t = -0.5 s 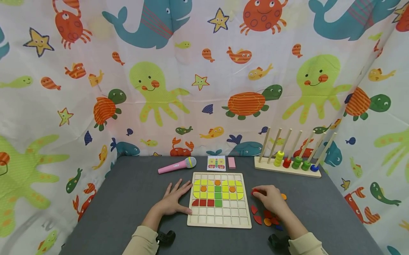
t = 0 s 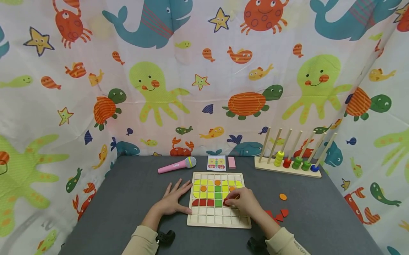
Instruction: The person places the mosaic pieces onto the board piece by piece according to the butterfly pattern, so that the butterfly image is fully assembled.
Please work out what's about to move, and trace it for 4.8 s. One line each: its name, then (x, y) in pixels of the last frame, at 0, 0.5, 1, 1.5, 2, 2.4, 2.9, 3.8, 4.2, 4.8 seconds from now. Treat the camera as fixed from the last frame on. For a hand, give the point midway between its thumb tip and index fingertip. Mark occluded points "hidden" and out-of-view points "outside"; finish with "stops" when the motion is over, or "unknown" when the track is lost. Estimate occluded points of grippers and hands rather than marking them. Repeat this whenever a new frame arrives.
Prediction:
red square tile: (269, 212) (269, 212) (269, 212) (268, 213) (266, 210) (243, 201) (233, 203) stops
red quarter-circle tile: (254, 209) (254, 209) (254, 209) (254, 209) (254, 209) (254, 209) (254, 209) (254, 209) (254, 206) (243, 200)
right hand: (227, 200) (227, 200) (255, 197) (268, 211) (266, 209) (243, 198) (233, 201) (253, 207) (254, 204) (242, 202)

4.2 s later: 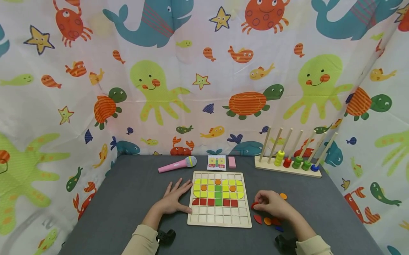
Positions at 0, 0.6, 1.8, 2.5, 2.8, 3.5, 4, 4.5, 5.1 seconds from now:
red quarter-circle tile: (254, 205) (243, 200) (242, 203) stops
red quarter-circle tile: (258, 219) (258, 219) (257, 213) (243, 211) stops
orange round tile: (283, 196) (283, 196) (283, 196) (283, 196) (283, 196) (283, 196) (281, 196) (280, 195) (240, 205)
right hand: (254, 203) (242, 201) (258, 213) (244, 208) (243, 207) (245, 206) (275, 191) (279, 195) (242, 202)

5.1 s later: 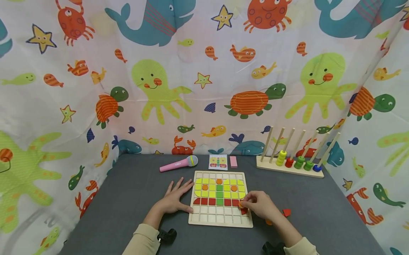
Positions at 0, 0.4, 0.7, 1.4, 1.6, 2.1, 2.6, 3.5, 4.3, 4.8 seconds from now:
red quarter-circle tile: (287, 212) (287, 212) (287, 212) (287, 212) (287, 212) (287, 212) (288, 212) (235, 205) (228, 209) (228, 210)
right hand: (243, 202) (237, 207) (238, 205) (239, 205) (241, 203) (277, 202) (286, 211) (235, 203) (233, 205) (255, 201)

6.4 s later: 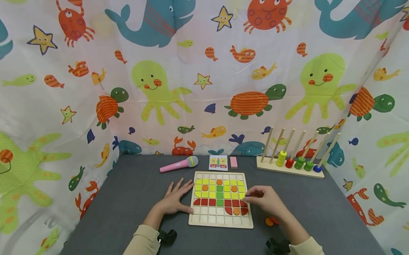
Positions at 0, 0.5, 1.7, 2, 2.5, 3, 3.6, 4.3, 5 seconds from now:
blue semicircle tile: (246, 196) (220, 210) stops
red quarter-circle tile: (281, 217) (281, 217) (281, 217) (281, 217) (283, 216) (272, 192) (230, 197) (212, 209) (211, 210)
right hand: (246, 195) (223, 207) (255, 198) (276, 205) (283, 215) (266, 193) (230, 194) (213, 206) (214, 202)

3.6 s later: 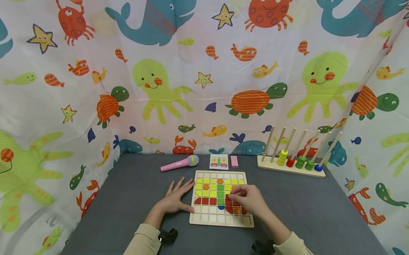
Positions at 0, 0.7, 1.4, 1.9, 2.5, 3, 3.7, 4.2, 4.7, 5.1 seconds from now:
red quarter-circle tile: (231, 196) (213, 208) stops
orange round tile: (270, 221) (270, 221) (270, 221) (270, 221) (270, 221) (267, 217) (267, 217) (225, 204) (205, 208) (205, 208)
red quarter-circle tile: (276, 219) (276, 219) (276, 219) (276, 219) (276, 219) (274, 211) stops
right hand: (231, 194) (214, 205) (215, 201) (240, 201) (273, 220) (271, 212) (265, 213) (227, 202) (206, 205) (212, 198)

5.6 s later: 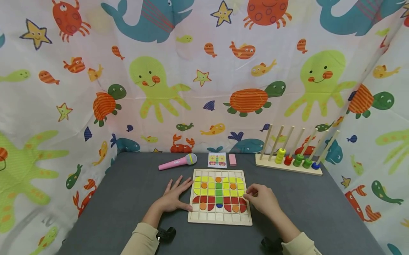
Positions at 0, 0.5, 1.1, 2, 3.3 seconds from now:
red quarter-circle tile: (273, 208) (273, 208) (258, 200) (206, 205) (196, 207)
right hand: (246, 194) (277, 205) (258, 203) (206, 205) (201, 199)

